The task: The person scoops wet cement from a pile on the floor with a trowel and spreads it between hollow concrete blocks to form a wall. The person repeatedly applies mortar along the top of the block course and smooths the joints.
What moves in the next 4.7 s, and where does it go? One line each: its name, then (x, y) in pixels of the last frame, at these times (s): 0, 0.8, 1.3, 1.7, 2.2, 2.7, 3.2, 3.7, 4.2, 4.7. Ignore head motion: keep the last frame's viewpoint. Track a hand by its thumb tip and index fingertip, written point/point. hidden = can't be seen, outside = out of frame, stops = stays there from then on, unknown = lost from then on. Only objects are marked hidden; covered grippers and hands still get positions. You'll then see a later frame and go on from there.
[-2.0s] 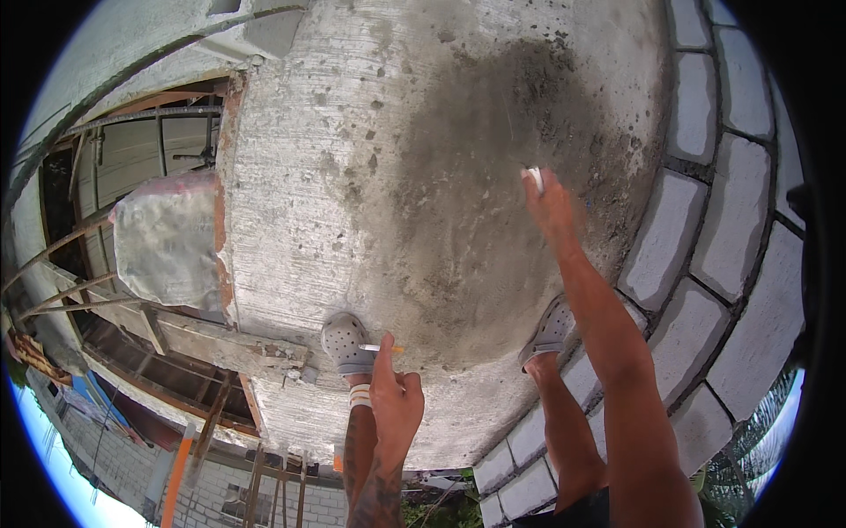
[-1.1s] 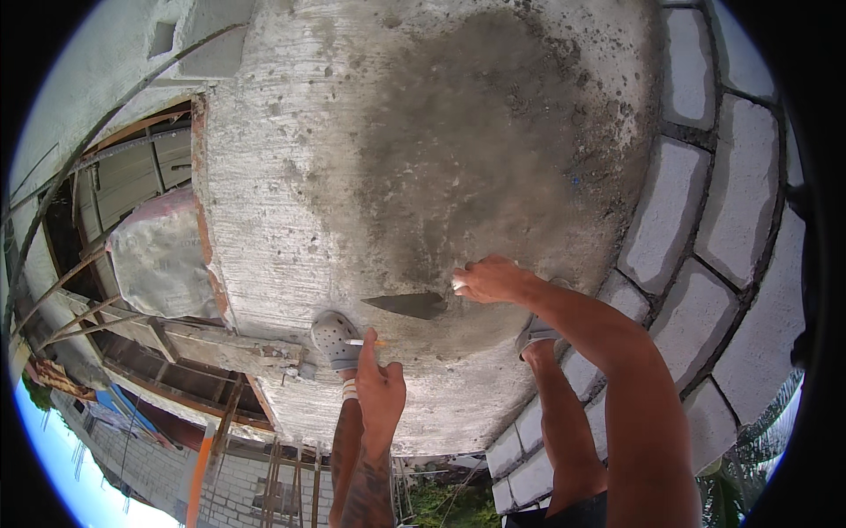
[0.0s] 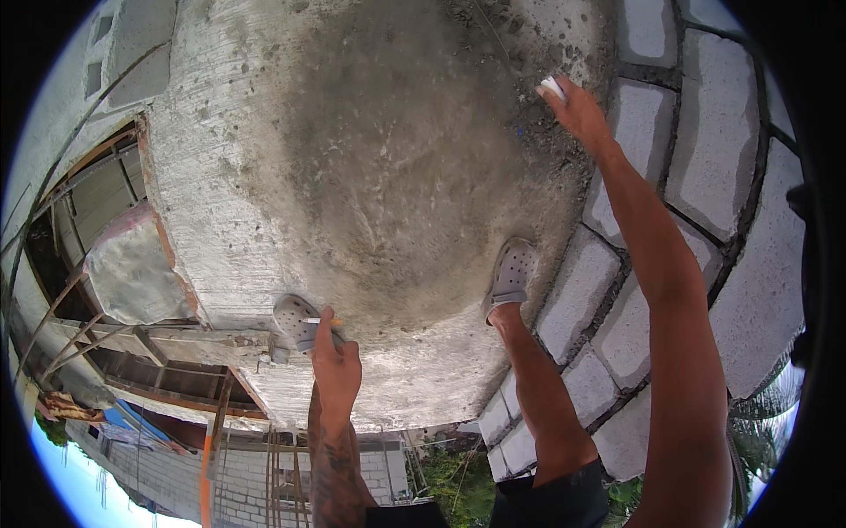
steel trowel with white handle: (516, 63) (515, 6) outside (527, 268) (530, 107) (543, 97) (520, 206) (519, 55) outside outside
cigarette: (321, 321) (358, 333) (343, 252) (372, 78) (377, 144) outside outside outside hidden hidden
pile of crumbly grey mortar: (496, 46) (488, 13) (488, 13) (488, 13) (488, 13) (488, 13) (488, 13) outside outside outside
left hand: (346, 344)/(327, 310) (386, 356)/(368, 322) (373, 295)/(349, 194) (393, 103)/(393, 62) (386, 216)/(392, 158) (326, 10)/outside outside unknown
right hand: (538, 103)/(546, 94) (566, 66)/(572, 60) (555, 61)/(547, 71) (504, 255)/(498, 254) (493, 72)/(493, 88) (524, 55)/(520, 66) (498, 162)/(496, 169) (476, 37)/(475, 49) outside outside

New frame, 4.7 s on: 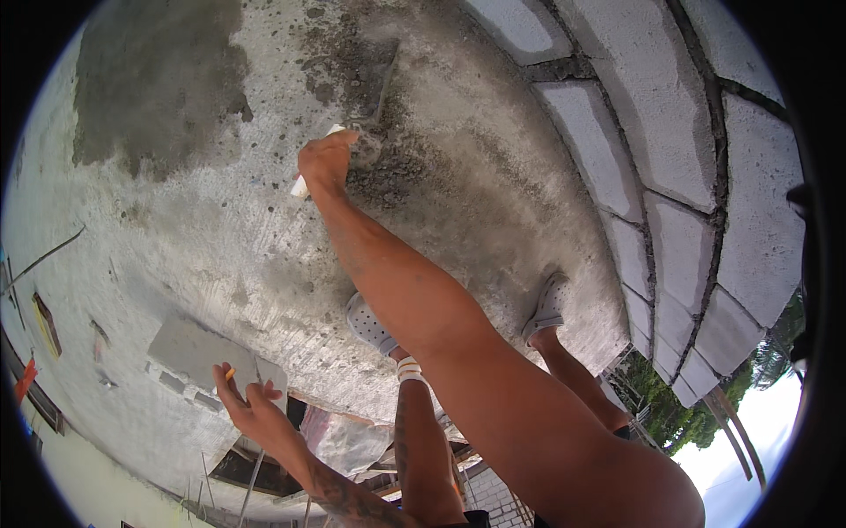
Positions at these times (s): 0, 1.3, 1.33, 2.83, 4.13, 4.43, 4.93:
steel trowel with white handle: (368, 116) (251, 170) (247, 162) (416, 46) (383, 57) (401, 50) (402, 79)
cigarette: (229, 374) (221, 400) (221, 400) (182, 271) (170, 158) (155, 162) (55, 214)
pile of crumbly grey mortar: (360, 92) (239, 109) (230, 106) (228, 68) stops
left hand: (250, 389)/(217, 367) (239, 411)/(212, 397) (240, 412)/(213, 398) (207, 300)/(180, 258) (164, 204)/(179, 143) (149, 202)/(160, 149) (58, 225)/(57, 208)
right hand: (322, 140)/(336, 143) (228, 214)/(241, 214) (215, 210)/(228, 208) (410, 100)/(430, 79) (367, 109)/(389, 96) (340, 69)/(345, 78) (357, 87)/(360, 95)

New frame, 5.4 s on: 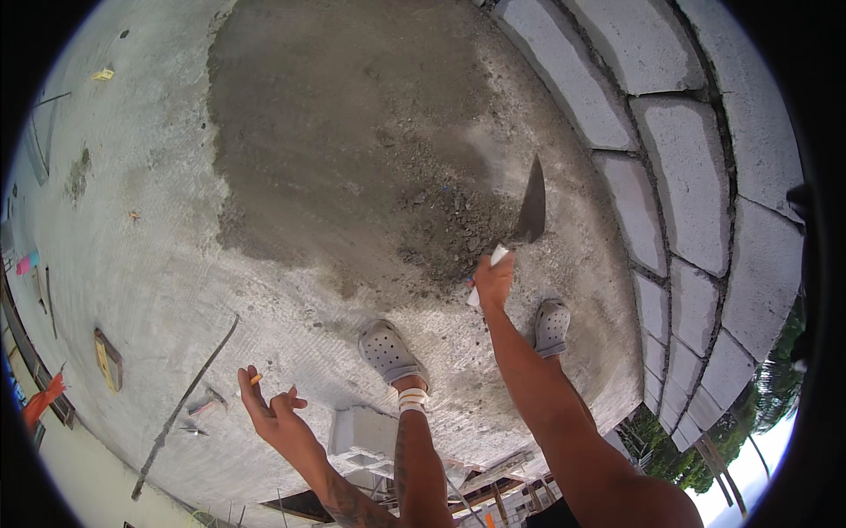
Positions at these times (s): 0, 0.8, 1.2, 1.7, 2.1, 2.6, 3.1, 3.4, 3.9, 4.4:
steel trowel with white handle: (525, 227) (533, 265) (432, 170) (396, 217) (488, 313) (441, 240) (500, 290) (436, 158) (382, 218) (367, 208)
cigarette: (252, 381) (229, 384) (235, 382) (237, 386) (255, 384) (284, 384) (271, 384) (266, 386) (249, 392) (265, 362)
pile of crumbly grey mortar: (452, 222) (372, 165) (366, 152) (360, 142) (352, 159) (352, 159) (352, 159) (348, 141) (349, 106) (349, 106)
left hand: (279, 398)/(242, 370) (249, 399)/(223, 376) (257, 395)/(232, 373) (261, 399)/(232, 377) (276, 396)/(247, 376) (310, 399)/(270, 374) (299, 400)/(260, 376) (293, 401)/(256, 376) (279, 404)/(242, 380) (289, 384)/(255, 355)
right hand: (483, 256)/(490, 259) (498, 253)/(503, 259) (397, 214)/(414, 210) (338, 229)/(355, 232) (530, 331)/(534, 317) (468, 209)/(462, 192) (512, 256)/(505, 245) (481, 137)/(481, 117) (411, 191)/(415, 177) (407, 234)/(421, 215)

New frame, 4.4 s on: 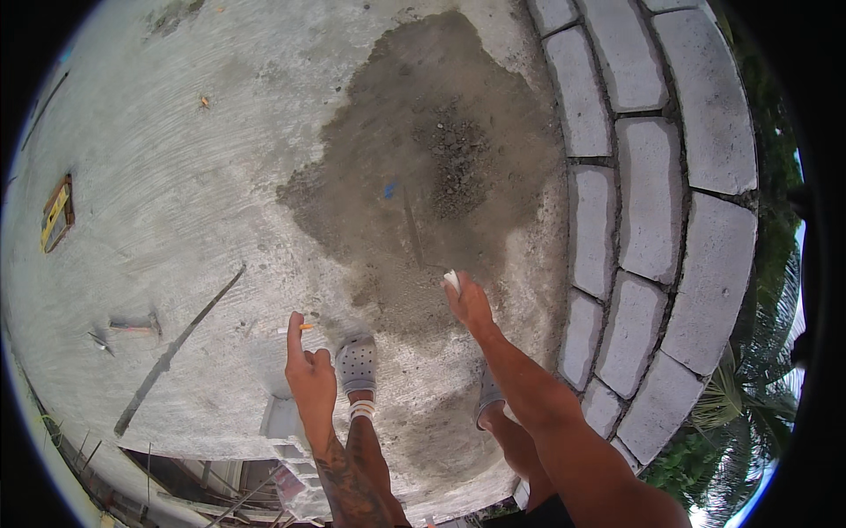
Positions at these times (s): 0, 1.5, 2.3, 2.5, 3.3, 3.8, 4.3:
steel trowel with white handle: (420, 248) (316, 159) (447, 114) (495, 163) (506, 172) (524, 115) (550, 192)
cigarette: (300, 327) (361, 321) (381, 321) (418, 323) (454, 324) (481, 285) (470, 298)
pile of crumbly grey mortar: (456, 161) (456, 161) (456, 161) (476, 162) stops
left hand: (317, 356)/(291, 316) (383, 348)/(359, 314) (399, 348)/(380, 312) (437, 350)/(420, 314) (454, 364)/(465, 325) (479, 326)/(491, 284) (468, 337)/(476, 298)
right hand: (442, 284)/(454, 275) (353, 183)/(362, 181) (456, 147)/(461, 155) (498, 195)/(495, 204) (491, 196)/(496, 200) (508, 137)/(511, 141) (536, 207)/(545, 207)

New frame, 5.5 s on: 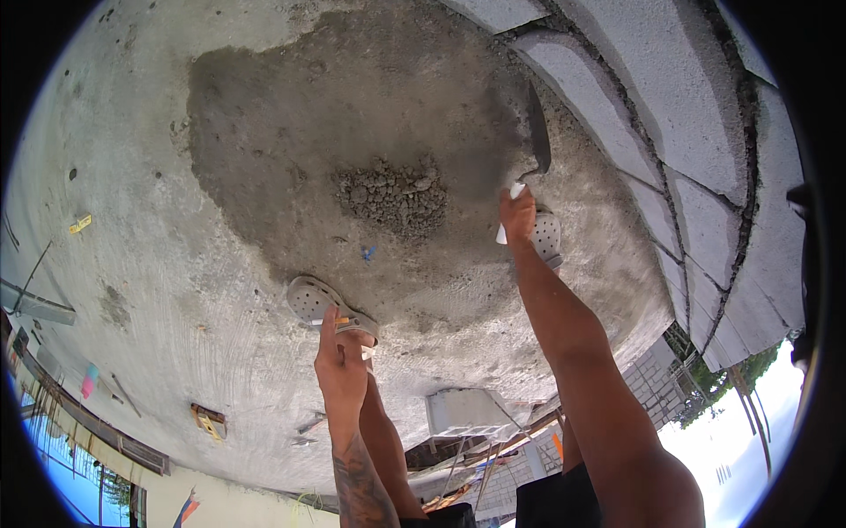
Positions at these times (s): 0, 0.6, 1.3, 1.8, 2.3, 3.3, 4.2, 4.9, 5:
steel trowel with white handle: (534, 156) (475, 255) (391, 245) hidden hidden hidden hidden hidden hidden
cigarette: (330, 321) (307, 325) (292, 352) (239, 402) (264, 430) (291, 410) (294, 433) stops
pile of crumbly grey mortar: (393, 198) (393, 198) (343, 215) (333, 199) stops
left hand: (349, 341)/(334, 312) (325, 357)/(303, 313) (314, 373)/(289, 341) (248, 414)/(230, 385) (278, 442)/(252, 410) (332, 430)/(295, 386) (312, 454)/(280, 418) (308, 457)/(270, 415) (309, 456)/(271, 415)
right hand: (500, 193)/(511, 191) (466, 301)/(469, 311) (409, 279)/(430, 286) unknown

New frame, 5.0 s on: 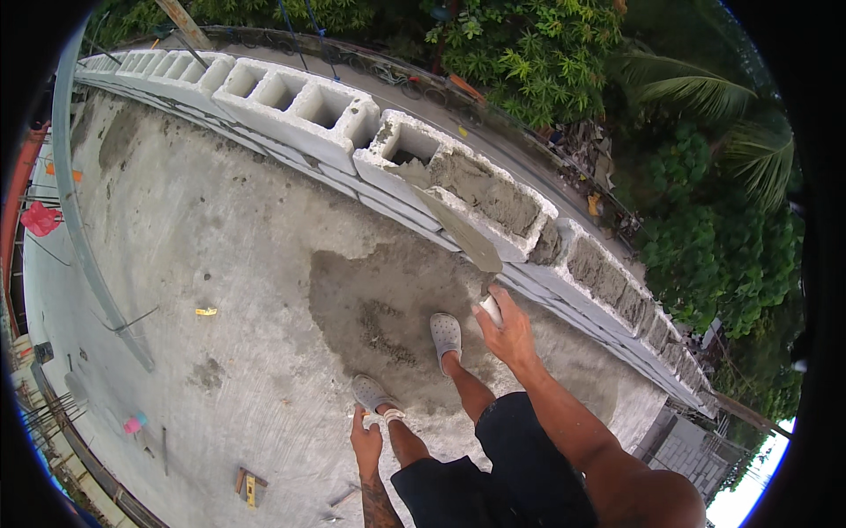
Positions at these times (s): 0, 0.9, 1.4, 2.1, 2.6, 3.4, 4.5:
steel trowel with white handle: (473, 253) (436, 203) (456, 394) (415, 341) (398, 334) (335, 305) (419, 318)
cigarette: (364, 413) (358, 414) (403, 405) (375, 400) (353, 395) (350, 395) (365, 386)
pile of crumbly grey mortar: (383, 333) (383, 333) (383, 333) (375, 320) (386, 314) (391, 313) (399, 316)
left hand: (370, 424)/(357, 404) (369, 426)/(357, 406) (410, 418)/(399, 401) (389, 409)/(377, 396) (365, 401)/(352, 392) (361, 402)/(351, 391) (375, 395)/(364, 381)
right hand: (479, 310)/(489, 289) (421, 276)/(426, 259) (467, 386)/(468, 383) (427, 338)/(434, 332) (415, 339)/(424, 333) (346, 319)/(354, 321) (428, 327)/(433, 333)

